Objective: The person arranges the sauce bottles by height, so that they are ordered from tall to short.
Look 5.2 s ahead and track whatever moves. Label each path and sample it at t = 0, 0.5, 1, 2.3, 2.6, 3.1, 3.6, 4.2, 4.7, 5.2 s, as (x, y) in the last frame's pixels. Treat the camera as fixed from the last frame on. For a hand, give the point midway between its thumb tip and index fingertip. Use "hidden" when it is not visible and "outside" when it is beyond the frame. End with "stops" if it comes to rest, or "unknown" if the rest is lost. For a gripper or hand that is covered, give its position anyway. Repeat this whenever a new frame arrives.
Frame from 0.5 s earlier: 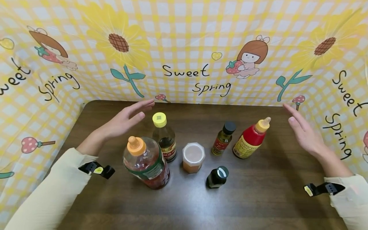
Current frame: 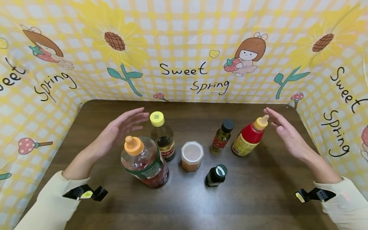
large chili sauce bottle with orange cap and green label: (147, 164) (147, 164) (147, 164) (136, 159) (127, 147) (122, 126) (119, 107) (122, 97) (123, 94) (123, 93)
left hand: (128, 115) (121, 147) (131, 156) (129, 149) (121, 136) (114, 114) (111, 93) (114, 82) (114, 79) (114, 78)
right hand: (264, 116) (246, 126) (240, 127) (239, 129) stops

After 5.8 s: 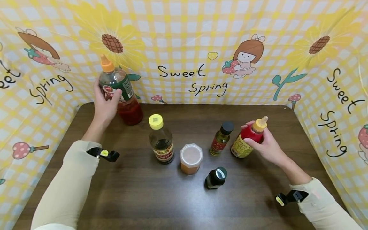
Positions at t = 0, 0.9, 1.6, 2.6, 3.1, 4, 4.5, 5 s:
dark sauce bottle with yellow cap: (161, 141) (161, 141) (161, 141) (161, 141) (161, 141) (162, 140) (161, 132) (161, 115)
left hand: (106, 82) (107, 111) (136, 128) (164, 130) (166, 135) (166, 135) (164, 126) (163, 106)

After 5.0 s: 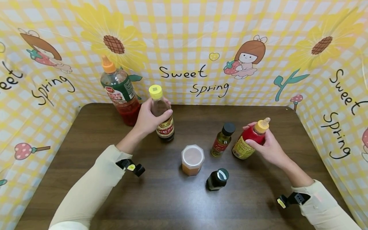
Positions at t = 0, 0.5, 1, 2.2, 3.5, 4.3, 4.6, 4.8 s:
dark sauce bottle with yellow cap: (162, 116) (160, 103) (160, 99) stops
left hand: (164, 107) (161, 94) (161, 89) (163, 89) (152, 90) (149, 113) (152, 122) (155, 126)

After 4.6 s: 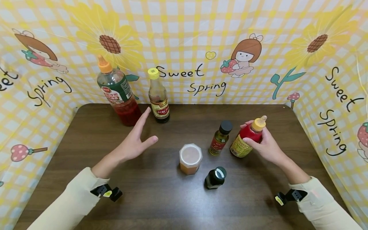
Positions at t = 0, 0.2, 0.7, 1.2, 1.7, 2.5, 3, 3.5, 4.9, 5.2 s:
red squeeze bottle with yellow label: (247, 139) (247, 139) (247, 139) (247, 139) (247, 139) (247, 138) (243, 122) (231, 105) (188, 100) (191, 101)
left hand: (149, 121) (153, 126) (165, 134) (179, 143) (187, 148) (190, 154) stops
right hand: (238, 131) (237, 131) (238, 131) (237, 131) (237, 131) (237, 130) (231, 113) (218, 96) (178, 96) (181, 96)

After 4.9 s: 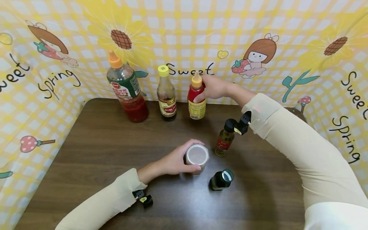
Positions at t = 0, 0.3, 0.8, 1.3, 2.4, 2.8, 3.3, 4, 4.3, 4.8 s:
red squeeze bottle with yellow label: (197, 99) (200, 101) (205, 100) (200, 102) stops
left hand: (196, 155) (196, 155) (196, 156) (196, 156) (196, 156) (195, 156) (183, 130) (156, 88) (160, 86) (165, 89)
right hand: (186, 94) (190, 95) (196, 94) (192, 96) (190, 96) (191, 95) (202, 88) (224, 103) (227, 115) (221, 135)

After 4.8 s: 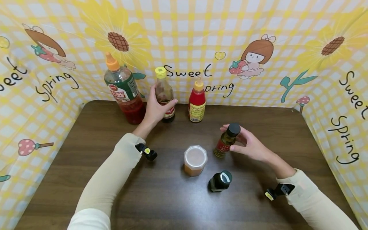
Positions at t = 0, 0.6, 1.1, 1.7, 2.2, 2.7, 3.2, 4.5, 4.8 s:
small oil bottle with black cap and red label: (226, 141) (226, 141) (226, 140) (227, 125) (223, 114) (222, 107) stops
right hand: (219, 136) (216, 139) (217, 137) (217, 121) (214, 110) (213, 104) (214, 102) (221, 103) (229, 108)

